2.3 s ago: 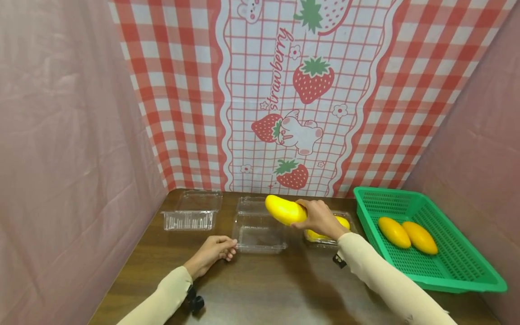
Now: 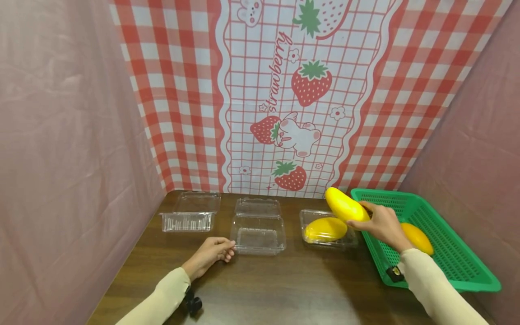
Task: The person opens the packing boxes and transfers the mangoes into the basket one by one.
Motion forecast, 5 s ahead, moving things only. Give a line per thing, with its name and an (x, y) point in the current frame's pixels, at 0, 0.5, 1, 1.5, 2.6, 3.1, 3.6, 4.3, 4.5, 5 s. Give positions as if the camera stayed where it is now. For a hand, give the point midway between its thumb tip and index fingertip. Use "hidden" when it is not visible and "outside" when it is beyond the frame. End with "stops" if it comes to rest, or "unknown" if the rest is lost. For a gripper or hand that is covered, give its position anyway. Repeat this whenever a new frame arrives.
yellow mango: (347, 208) (361, 211) (377, 219) (386, 225) (395, 239) (395, 242) (395, 247) (396, 252) stops
right hand: (355, 213) (368, 215) (383, 221) (395, 229) (404, 241) (404, 245) (403, 247) (399, 256) (398, 259) (403, 246)

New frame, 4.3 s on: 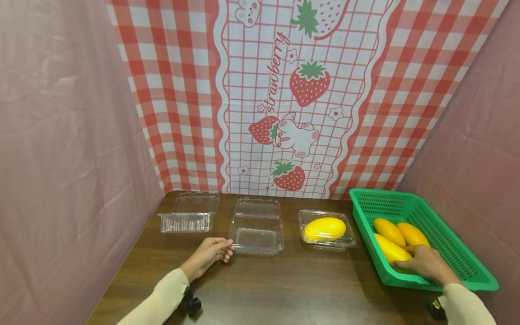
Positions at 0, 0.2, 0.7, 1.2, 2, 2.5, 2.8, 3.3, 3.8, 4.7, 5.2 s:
left hand: (238, 245) (238, 244) (238, 244) (236, 240) (257, 249) (279, 253) (292, 255) (302, 256) (306, 248) (303, 245) (302, 245)
right hand: (397, 256) (396, 258) (402, 245) (392, 232) (354, 231) (334, 236) (322, 239) (312, 244) (307, 245) (303, 242) (305, 241)

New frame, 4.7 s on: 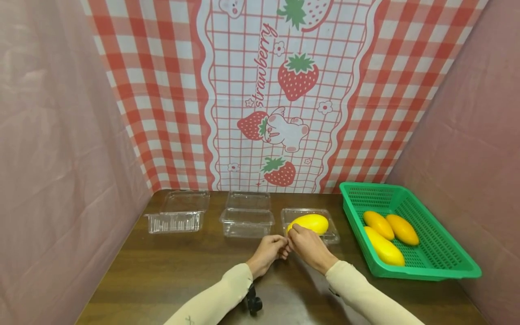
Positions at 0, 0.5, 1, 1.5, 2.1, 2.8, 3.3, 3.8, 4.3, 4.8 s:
right hand: (294, 238) (296, 237) (296, 237) (313, 237) (327, 237) (328, 232) (326, 232) (328, 222) (329, 200) (330, 187)

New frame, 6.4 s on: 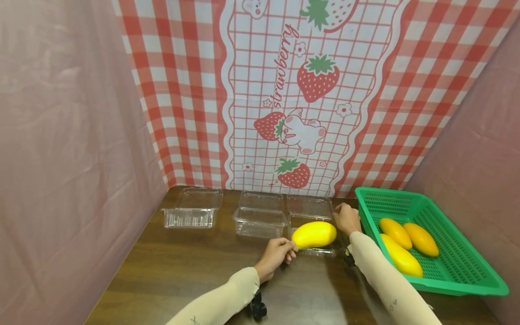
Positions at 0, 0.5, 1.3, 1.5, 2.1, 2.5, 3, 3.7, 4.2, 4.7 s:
yellow mango: (314, 235) (314, 235) (314, 235) (315, 236) (315, 237) (314, 236) (314, 236) (312, 236) (314, 226) (323, 217)
right hand: (340, 211) (338, 214) (328, 216) (324, 224) (322, 234) (322, 235) (322, 234) (323, 234) (326, 226) (335, 219)

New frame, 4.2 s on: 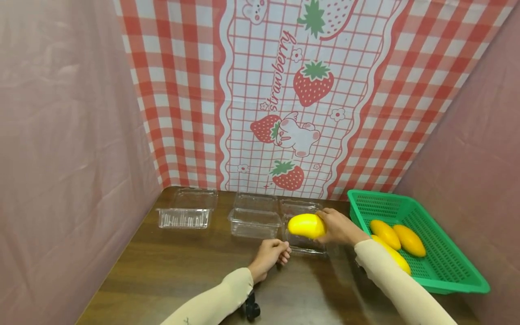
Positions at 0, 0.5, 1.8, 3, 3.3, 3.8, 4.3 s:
yellow mango: (309, 226) (317, 217) (347, 213) (380, 222) (389, 227) (405, 236) (419, 248)
right hand: (319, 226) (329, 220) (355, 218) (388, 232) (396, 237) (412, 243) (427, 252)

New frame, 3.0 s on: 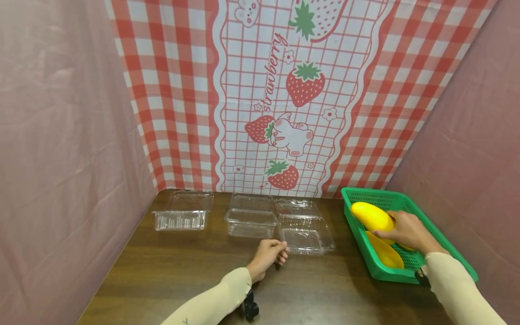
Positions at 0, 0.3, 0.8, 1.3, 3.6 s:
yellow mango: (373, 218) (381, 222) (397, 230) (411, 242) hidden
right hand: (381, 227) (389, 231) (404, 237) (418, 245) unknown

